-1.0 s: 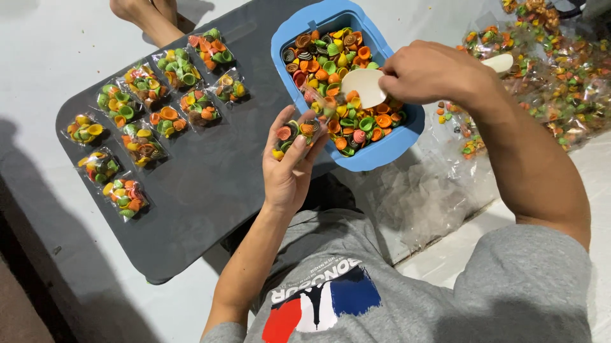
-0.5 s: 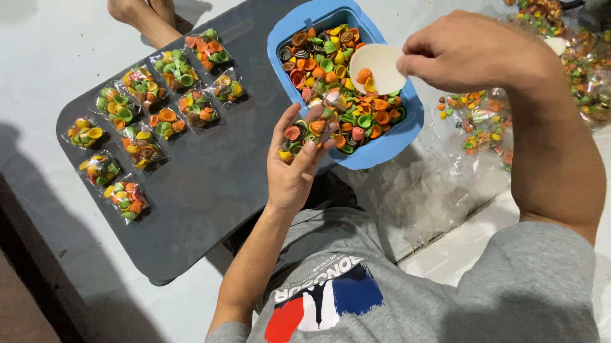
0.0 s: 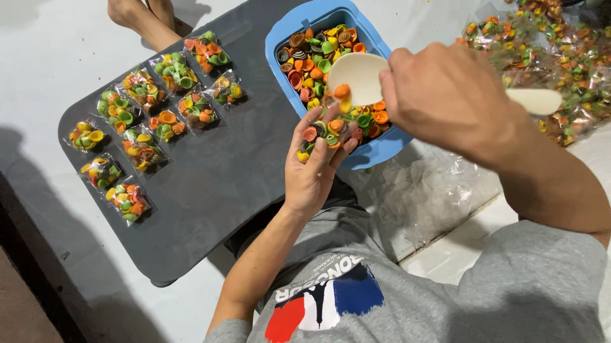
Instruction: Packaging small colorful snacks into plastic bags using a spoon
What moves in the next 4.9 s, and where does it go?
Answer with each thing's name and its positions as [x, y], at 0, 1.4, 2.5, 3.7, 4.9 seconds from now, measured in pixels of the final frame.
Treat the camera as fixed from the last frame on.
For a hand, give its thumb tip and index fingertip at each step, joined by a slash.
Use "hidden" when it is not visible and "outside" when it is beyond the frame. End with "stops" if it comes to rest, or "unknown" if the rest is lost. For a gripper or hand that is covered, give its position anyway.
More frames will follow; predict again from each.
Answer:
white plastic spoon: [370, 80] [376, 69] [359, 72] [365, 82] [363, 75]
small clear bag of colorful snacks: [323, 133] [294, 130] [317, 125] [282, 156] [279, 164]
left hand: [320, 141]/[321, 113] [296, 139]/[290, 113] [313, 142]/[311, 107] [274, 167]/[279, 141] [269, 173]/[277, 149]
right hand: [386, 73]/[410, 74] [394, 59]/[415, 72] [382, 67]/[383, 66] [403, 85]/[371, 79] [406, 86]/[369, 68]

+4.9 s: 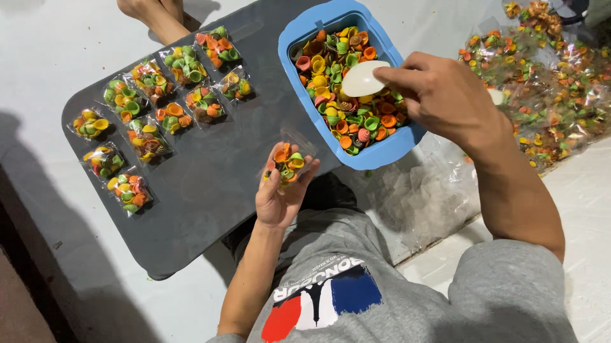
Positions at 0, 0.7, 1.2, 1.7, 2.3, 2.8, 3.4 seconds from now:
white plastic spoon: [372, 79] [383, 85] [354, 50] [356, 56] stops
small clear bag of colorful snacks: [286, 162] [285, 168] [268, 163] [253, 166] [240, 190] stops
left hand: [276, 170]/[284, 147] [273, 178]/[280, 155] [259, 169]/[264, 144] [242, 171]/[240, 148] [252, 196]/[231, 175] [223, 179]/[222, 173] [215, 181]/[220, 174]
right hand: [415, 92]/[380, 72] [418, 97]/[394, 75] [361, 67]/[365, 58] [263, 193]/[272, 141] [239, 174]/[237, 177] [228, 178]/[226, 175] [233, 171]/[229, 173]

